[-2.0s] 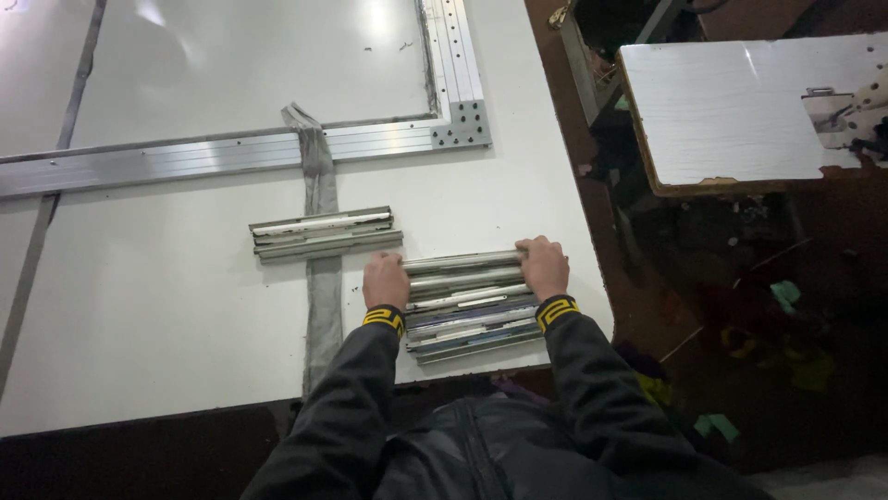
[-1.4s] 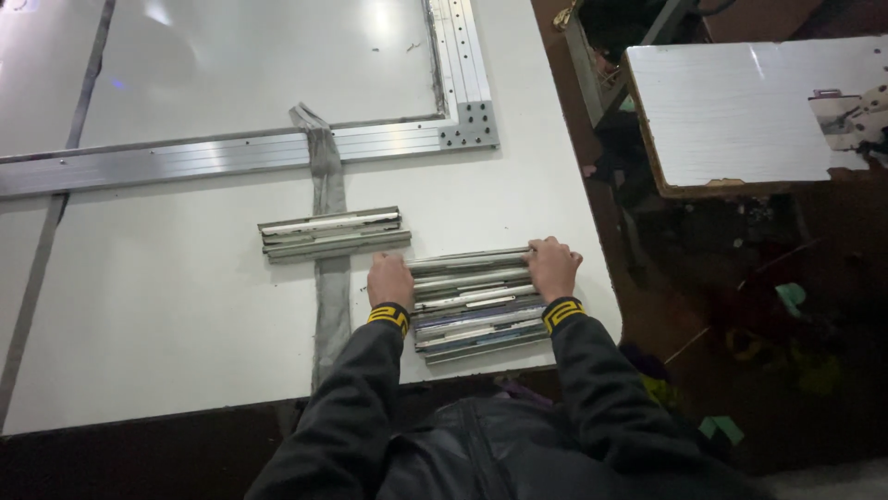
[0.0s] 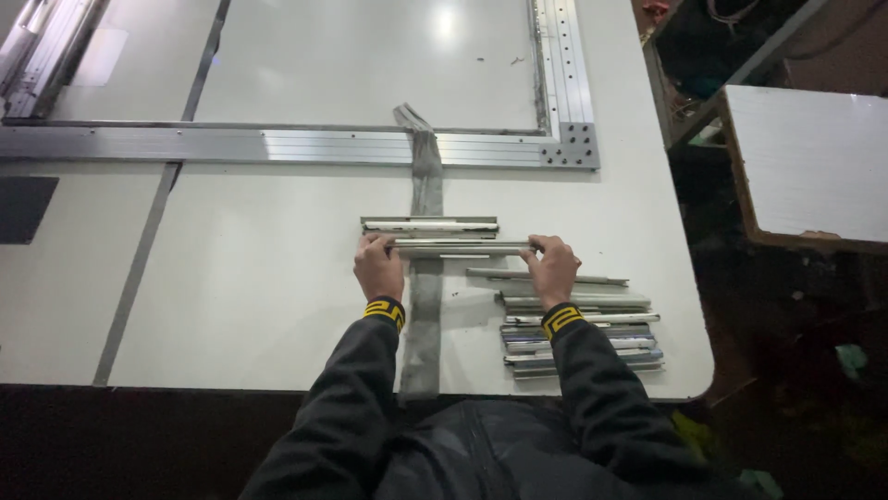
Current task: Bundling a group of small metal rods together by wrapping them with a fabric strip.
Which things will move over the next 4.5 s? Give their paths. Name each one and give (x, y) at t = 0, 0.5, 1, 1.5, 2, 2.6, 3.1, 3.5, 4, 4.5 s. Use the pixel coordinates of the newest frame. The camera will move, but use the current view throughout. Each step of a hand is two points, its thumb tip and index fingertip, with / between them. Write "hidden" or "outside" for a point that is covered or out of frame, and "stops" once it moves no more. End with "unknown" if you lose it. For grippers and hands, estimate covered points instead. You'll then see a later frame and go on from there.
bunch of grey metal rods: (462, 247) (431, 237) (429, 235) (435, 236) (432, 239) hidden hidden hidden hidden hidden
single grey metal rod: (547, 279) (547, 279) (547, 279) (547, 279) (547, 279) (555, 279) (555, 277) (567, 278) (567, 274) (564, 265)
bunch of pale metal rods: (577, 300) (577, 300) (577, 300) (577, 300) (577, 300) (577, 300) (577, 300) (577, 294) (573, 288) (569, 280)
left hand: (394, 251)/(394, 240) (367, 239)/(365, 228) (371, 241)/(371, 229) (385, 244)/(382, 226) (463, 255)/(465, 229) (526, 284)/(530, 264) (504, 285)/(501, 271) (519, 290)/(517, 273) (510, 280)/(515, 275) (505, 287)/(514, 263)
right hand: (521, 251)/(530, 239) (493, 242)/(497, 230) (486, 239)/(495, 227) (483, 239)/(491, 219) (515, 250)/(525, 227) (606, 285)/(606, 269) (620, 288)/(618, 276) (629, 284)/(631, 274) (630, 281)/(629, 268) (633, 291)/(624, 255)

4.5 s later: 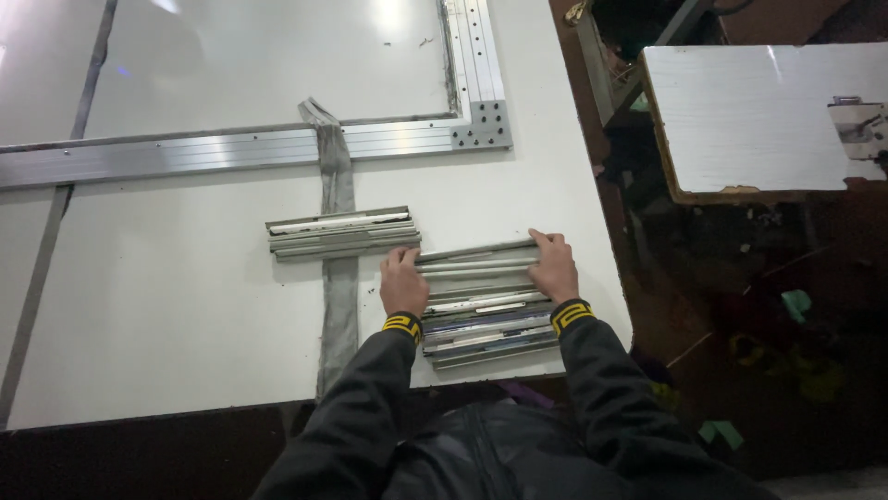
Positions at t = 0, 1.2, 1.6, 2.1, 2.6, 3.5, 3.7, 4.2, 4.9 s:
bunch of pale metal rods: (477, 265) (466, 266) (428, 254) (359, 229) (353, 224) (345, 227) stops
small bunch of grey metal rods: hidden hidden hidden hidden hidden hidden hidden (481, 293) (479, 267)
left hand: (411, 280)/(419, 255) (394, 282)/(392, 255) (351, 276)/(350, 248) (270, 251)/(271, 225) (271, 243)/(271, 216) (350, 242)/(352, 231) (377, 251)/(383, 244) (424, 285)/(416, 280) (421, 277)/(405, 264)
right hand: (541, 270)/(532, 234) (535, 271)/(541, 234) (502, 250)/(501, 219) (428, 235)/(425, 198) (407, 230)/(409, 198) (471, 246)/(473, 220) (494, 252)/(492, 230) (537, 272)/(554, 243) (539, 264)/(555, 228)

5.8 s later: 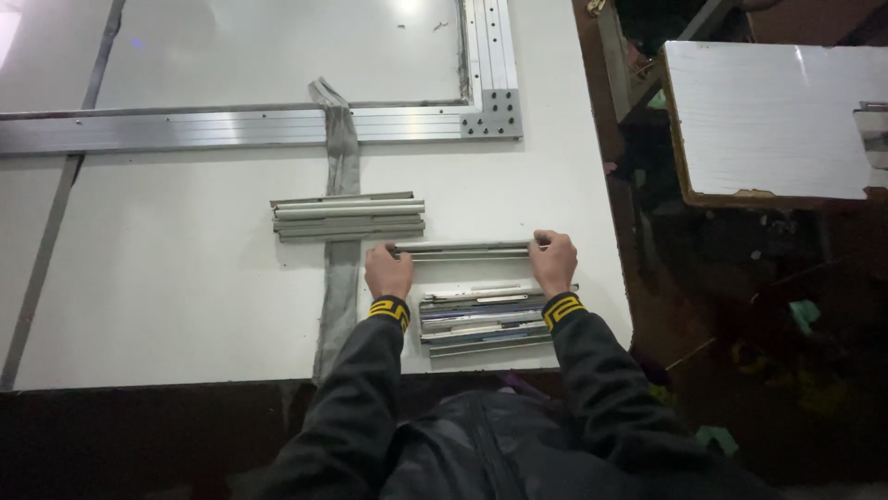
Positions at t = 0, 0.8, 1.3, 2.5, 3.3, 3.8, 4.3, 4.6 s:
small bunch of grey metal rods: (469, 254) (362, 211) (344, 200) stops
single silver metal rod: hidden hidden (347, 146) (347, 146) (345, 141) (345, 146) (343, 173) (344, 185)
left hand: (400, 256)/(394, 250) (285, 229)/(282, 215) (262, 206)/(265, 195) (290, 191)/(295, 186) (308, 153)/(307, 143) (309, 149)/(308, 144) (308, 178)/(308, 172) (310, 191)/(311, 183)
right hand: (535, 244)/(536, 235) (431, 211)/(436, 196) (403, 200)/(405, 199) (383, 178)/(389, 179) (377, 148)/(373, 135) (371, 144)/(367, 132) (364, 165)/(363, 163) (365, 178)/(364, 176)

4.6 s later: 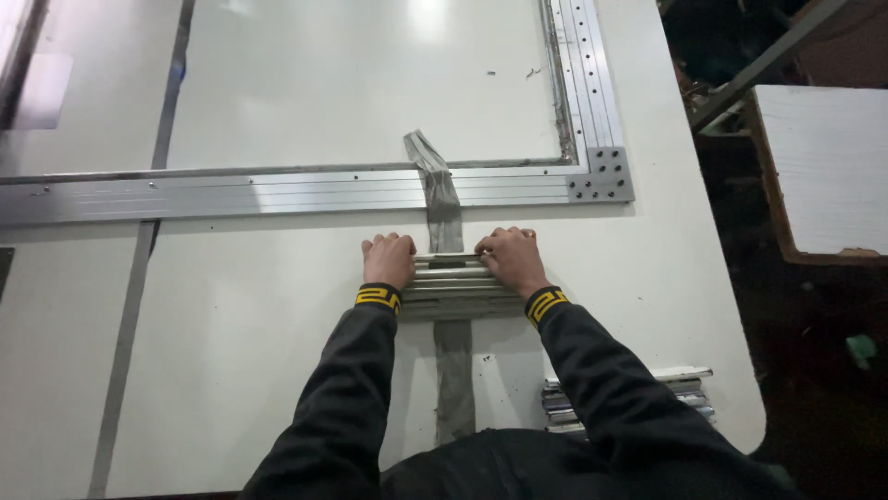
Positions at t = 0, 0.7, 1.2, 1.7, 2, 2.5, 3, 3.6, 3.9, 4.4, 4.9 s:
single silver metal rod: (447, 258) (456, 271) (467, 275) (458, 279) (458, 279) (458, 279) (458, 279) (458, 279) (458, 279) hidden hidden
bunch of white metal rods: (643, 393) (643, 393) (643, 393) (643, 393) (643, 393) (648, 396) (641, 392) (608, 382) (561, 369) (488, 326) (462, 298)
left hand: (410, 264)/(410, 256) (425, 268)/(425, 265) (454, 284)/(446, 262) (535, 330)/(528, 294) (596, 366)/(590, 331) (631, 403)/(619, 371) (610, 389)/(608, 377) (581, 380)/(580, 368) (536, 364)/(533, 351) (465, 324)/(467, 310) (441, 302)/(443, 285)
right hand: (482, 259)/(480, 256) (487, 280)/(484, 271) (501, 290)/(497, 266) (574, 326)/(566, 302) (626, 360)/(620, 344) (660, 396)/(648, 380) (651, 390)/(645, 383) (616, 379)/(615, 368) (568, 371)/(570, 358) (498, 325)/(496, 314) (476, 295)/(474, 282)

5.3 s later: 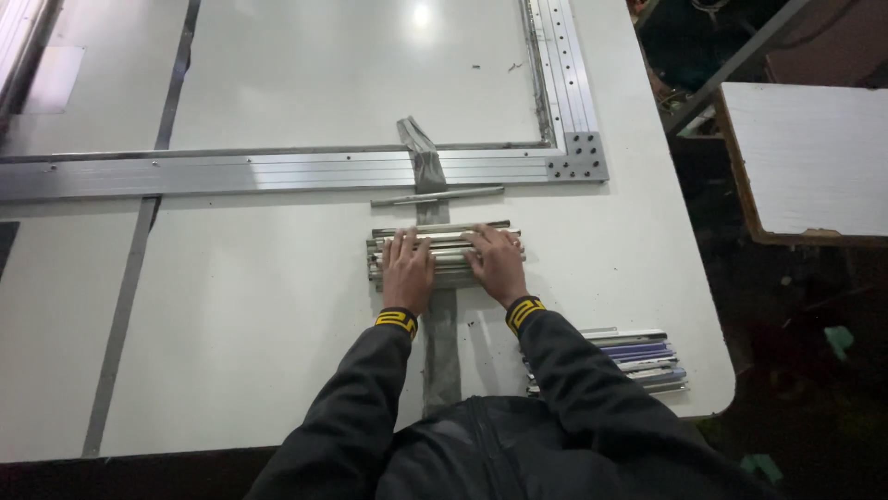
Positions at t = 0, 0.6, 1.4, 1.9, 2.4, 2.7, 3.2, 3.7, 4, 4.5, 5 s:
single silver metal rod: (437, 196) (437, 191) (435, 187) (442, 218) (448, 236) hidden hidden hidden hidden hidden hidden
bunch of purple and silver rods: (606, 346) (606, 346) (606, 346) (606, 346) (606, 346) (606, 346) (606, 346) (614, 348) (614, 338) (605, 331) (582, 326)
left hand: (433, 257)/(430, 241) (424, 224)/(422, 208) (405, 207)/(411, 195) (412, 239)/(417, 224) (415, 257)/(419, 247) (442, 266)/(449, 253) (562, 317)/(567, 307) (591, 347)/(587, 328) (599, 348)/(592, 323) (584, 346)/(585, 315) (561, 344)/(559, 315)
right hand: (464, 253)/(463, 239) (462, 220)/(454, 210) (461, 192)/(465, 186) (470, 227)/(471, 220) (481, 246)/(480, 245) (515, 266)/(508, 263) (610, 314)/(601, 303) (635, 349)/(630, 330) (631, 342)/(626, 323) (626, 348)/(622, 320) (612, 344)/(607, 313)

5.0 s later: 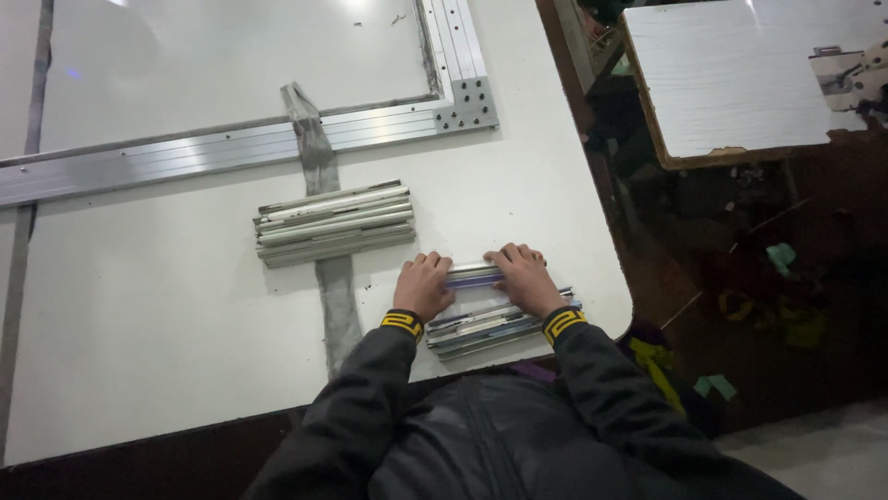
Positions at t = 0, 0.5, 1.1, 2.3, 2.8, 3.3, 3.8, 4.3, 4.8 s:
bunch of purple and silver rods: (472, 274) (409, 253) (329, 215) stops
few thin silver rods: hidden hidden (491, 309) (491, 309) (491, 309) (491, 309) (498, 297) (502, 292) (456, 282)
left hand: (451, 295)/(447, 266) (385, 276)/(383, 248) (299, 237)/(296, 210) (315, 230)/(280, 192) (394, 251)/(359, 202) (483, 298)/(460, 243) (482, 305)/(475, 260) (482, 304)/(480, 290) (435, 293)/(434, 280)
right hand: (496, 287)/(488, 257) (432, 267)/(424, 236) (347, 228)/(343, 201) (348, 215)/(342, 183) (424, 244)/(421, 210) (486, 288)/(482, 250) (511, 296)/(512, 255) (515, 299)/(521, 288) (474, 287)/(475, 273)

